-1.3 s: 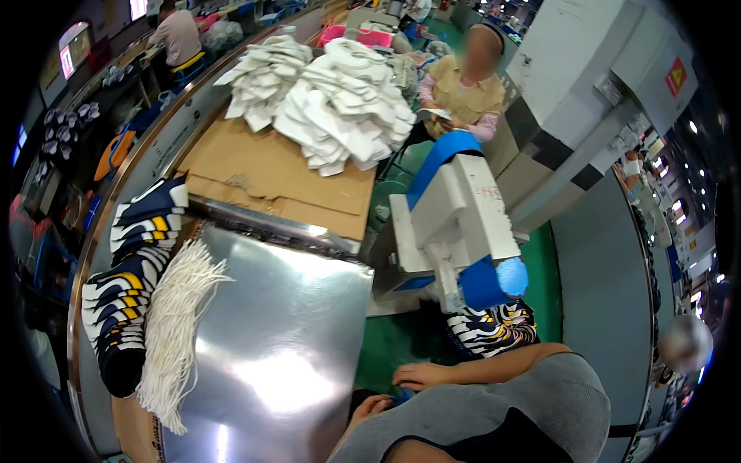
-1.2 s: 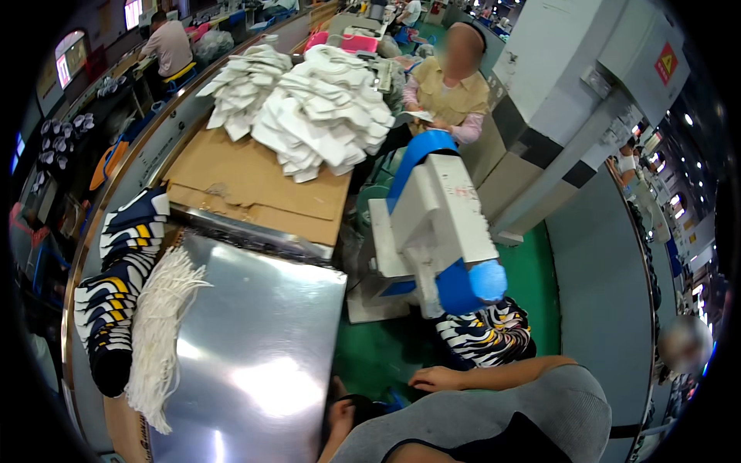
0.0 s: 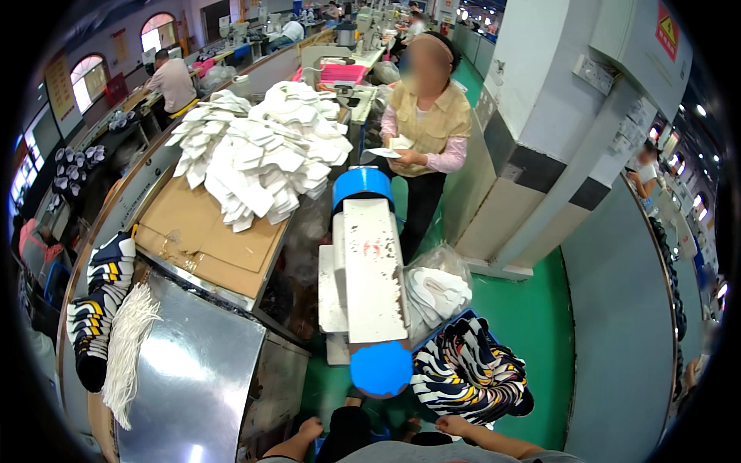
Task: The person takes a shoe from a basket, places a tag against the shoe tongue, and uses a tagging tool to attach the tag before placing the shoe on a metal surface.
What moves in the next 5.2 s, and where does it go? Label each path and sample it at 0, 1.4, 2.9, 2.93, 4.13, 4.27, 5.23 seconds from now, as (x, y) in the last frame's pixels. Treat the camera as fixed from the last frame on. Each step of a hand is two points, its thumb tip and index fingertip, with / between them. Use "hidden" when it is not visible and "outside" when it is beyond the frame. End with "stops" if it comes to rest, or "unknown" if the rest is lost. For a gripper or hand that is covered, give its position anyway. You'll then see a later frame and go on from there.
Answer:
stack of nested shoe uppers: (461, 391) (461, 391) (473, 376) (476, 373) (439, 366) stops
left hand: (325, 425)/(319, 422) (420, 418)/(414, 409) (477, 366)/(484, 358) (479, 363)/(485, 354) (454, 334)/(457, 334) (441, 337)/(461, 333) (440, 355)/(447, 336)
right hand: (434, 428)/(436, 424) (445, 417)/(438, 420) (444, 436)/(444, 434) (444, 436)/(445, 434) (424, 396)/(417, 404) (418, 397)/(417, 406) (436, 393)/(435, 390)

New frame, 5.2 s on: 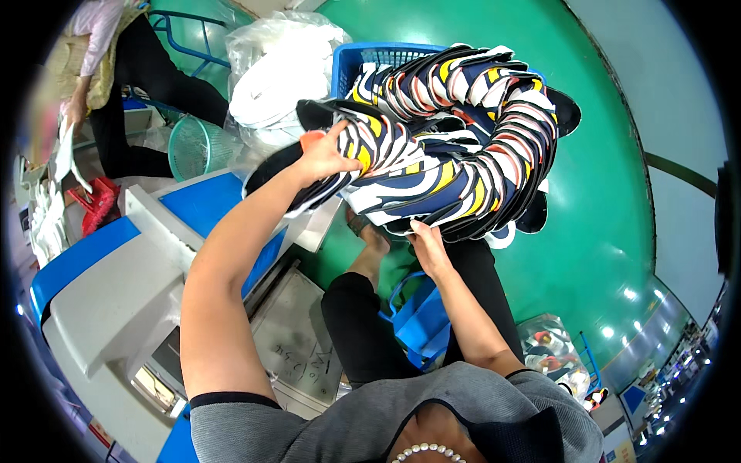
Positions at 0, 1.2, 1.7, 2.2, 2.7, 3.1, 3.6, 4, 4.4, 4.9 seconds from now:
stack of nested shoe uppers: (388, 174) (391, 189) (383, 300) (398, 329) (401, 349) (403, 347) (400, 350) (374, 332) (375, 320) (377, 332)
left hand: (360, 167)/(346, 124) (388, 237)/(333, 199) (395, 372)/(387, 349) (390, 383)/(402, 372) (365, 428)/(332, 396) (359, 382)/(341, 365) (366, 374)/(320, 332) (334, 358)/(310, 335) (342, 354)/(344, 345) (346, 336)/(341, 319)
right hand: (413, 223)/(415, 207) (443, 221)/(432, 201) (467, 252)/(436, 238) (423, 259)/(426, 242) (427, 266)/(430, 251) (421, 267)/(412, 263) (422, 289)/(412, 281) (401, 289)/(397, 277) (387, 272)/(384, 259) (416, 300)/(401, 283)

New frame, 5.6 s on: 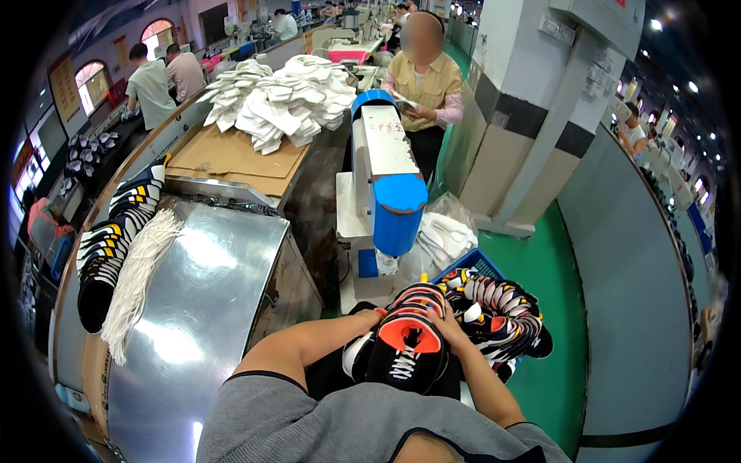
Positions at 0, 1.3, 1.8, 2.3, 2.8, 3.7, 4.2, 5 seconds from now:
stack of nested shoe uppers: (408, 333) (414, 364) (400, 348) (395, 332) (402, 351) (409, 354) stops
black laced shoe upper: hidden hidden hidden hidden (402, 346) (333, 316) (316, 291) (365, 270)
black laced shoe upper: hidden hidden hidden hidden hidden (335, 309) (376, 309) (370, 312)
left hand: (390, 327)/(389, 326) (381, 334)/(401, 339) (332, 273)/(325, 258) (343, 253)/(345, 243) (379, 298)/(390, 289) (346, 295)/(356, 292) (337, 286)/(335, 284) (367, 252)/(374, 257)
right hand: (429, 315)/(437, 303) (430, 372)/(442, 370) (406, 354)/(397, 330) (389, 345)/(385, 329) (395, 339)/(395, 325) (366, 299)/(376, 266) (380, 290)/(385, 284) (396, 264)/(395, 269)

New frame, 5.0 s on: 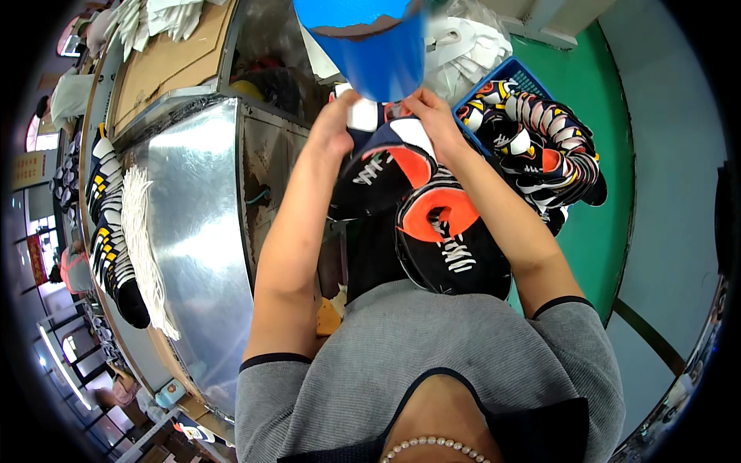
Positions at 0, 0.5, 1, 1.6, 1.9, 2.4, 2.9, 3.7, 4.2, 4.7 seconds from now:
stack of nested shoe uppers: (449, 231) (449, 231) (449, 231) (447, 214) (444, 212) (439, 207) stops
black laced shoe upper: (359, 116) (331, 201) (342, 123) (170, 242) (161, 201) stops
black laced shoe upper: (382, 174) (372, 161) (350, 116) (173, 223) (164, 179) stops
black laced shoe upper: (452, 241) (452, 241) (452, 241) (447, 236) (450, 258) (390, 216) (276, 240) (327, 129) (340, 118) (349, 136)
black laced shoe upper: hidden hidden hidden hidden (444, 221) (389, 189) (284, 207) (386, 167) (402, 153) (401, 155)
left hand: (356, 90)/(369, 92) (370, 174)/(370, 162) (368, 107)/(368, 99) (183, 239)/(165, 200) (164, 182)/(153, 181) (339, 257)/(356, 221) (294, 186)/(316, 177) (370, 121)/(374, 118) (372, 106)/(375, 107) (339, 87)/(358, 89)
right hand: (404, 96)/(403, 104) (389, 131)/(394, 126) (406, 98)/(402, 102) (443, 199)/(444, 173) (438, 186)/(445, 160) (410, 161)/(420, 132) (321, 211)/(334, 158) (393, 129)/(419, 111) (395, 114)/(410, 108) (411, 98)/(408, 103)

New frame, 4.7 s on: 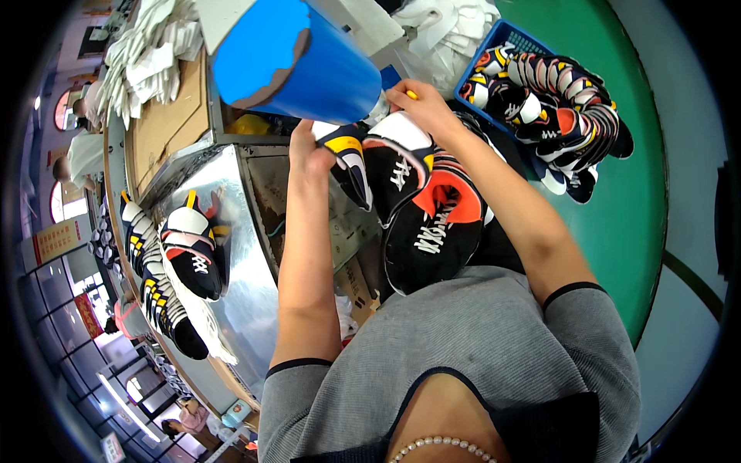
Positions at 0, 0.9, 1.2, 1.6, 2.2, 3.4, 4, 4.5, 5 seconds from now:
stack of nested shoe uppers: (440, 214) (440, 214) (426, 202) (431, 221) hidden (450, 214) (450, 214) (448, 185) (457, 183)
black laced shoe upper: (342, 156) (347, 144) (306, 189) (200, 328) (177, 247) stops
black laced shoe upper: (432, 229) (432, 229) (426, 221) (434, 227) (390, 220) (307, 164) (317, 149) (320, 194) (193, 299)
black laced shoe upper: (397, 162) (352, 135) (308, 181) (191, 313) (174, 237) (174, 237) (174, 237) (174, 237) hidden
black laced shoe upper: hidden hidden hidden hidden (398, 192) (390, 178) (329, 138) (318, 187) (185, 282)
left hand: (323, 109)/(342, 105) (340, 111)/(349, 106) (291, 172)/(309, 154) (183, 283)/(183, 281) (240, 235)/(247, 226) (297, 142)/(314, 131) (352, 130)/(345, 117) (303, 180)/(318, 161) (178, 270)/(175, 267)
right hand: (393, 100)/(394, 105) (389, 96)/(391, 102) (429, 170)/(434, 145) (443, 174)/(438, 152) (419, 162)/(431, 121) (412, 98)/(411, 106) (383, 109)/(386, 113) (445, 154)/(443, 131) (441, 153)/(434, 126)

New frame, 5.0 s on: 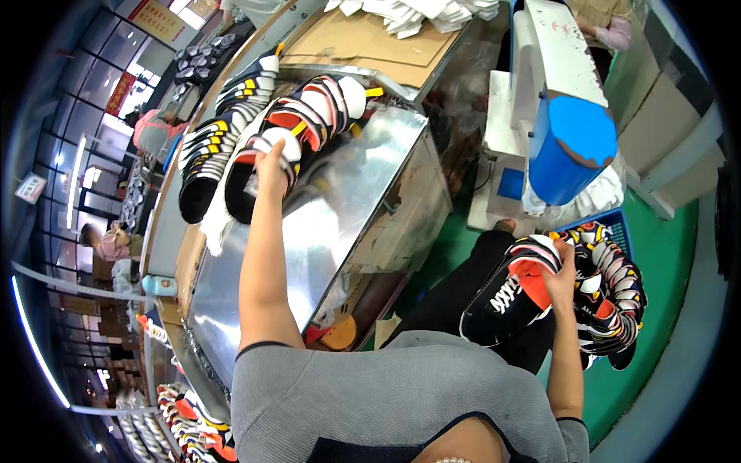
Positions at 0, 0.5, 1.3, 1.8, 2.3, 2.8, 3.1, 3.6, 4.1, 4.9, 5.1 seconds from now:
stack of nested shoe uppers: (540, 291) (579, 297) (579, 297) (579, 297) (579, 297) (538, 279) (534, 283) hidden hidden hidden hidden
black laced shoe upper: (262, 171) (297, 152) stops
black laced shoe upper: (512, 289) (517, 270) (504, 193) (479, 190) (498, 193) (485, 208) (330, 222) (279, 162) (271, 174) stops
black laced shoe upper: hidden hidden hidden hidden hidden (526, 286) (531, 291) (530, 288) (503, 253) (498, 195) (497, 193)
black laced shoe upper: (272, 153) (312, 129) (312, 129) (312, 129) (312, 129) (312, 129) (312, 129) hidden hidden hidden hidden
black laced shoe upper: (523, 272) (537, 261) (519, 257) (525, 249) (510, 194) (488, 201) (332, 214) (290, 142) (282, 149) stops
black laced shoe upper: hidden hidden hidden hidden hidden hidden hidden (552, 264) (525, 248) (522, 266) (521, 265)
left hand: (280, 138)/(276, 133) (446, 237)/(466, 237) (526, 199)/(522, 196) (489, 177)/(494, 183) (525, 204)/(521, 193) (487, 186)/(494, 191) (331, 220)/(329, 192) (295, 137)/(294, 140) (543, 254)/(541, 254) (529, 199)/(525, 200) (529, 198)/(528, 199)
right hand: (544, 264)/(556, 244) (532, 257)/(580, 240) (537, 212)/(540, 214) (569, 221)/(564, 218) (543, 210)/(543, 211) (539, 248)/(548, 226) (550, 258)/(550, 235) (564, 262)/(592, 248) (561, 264)/(581, 249) (534, 216)/(552, 208) (530, 215)/(548, 209)

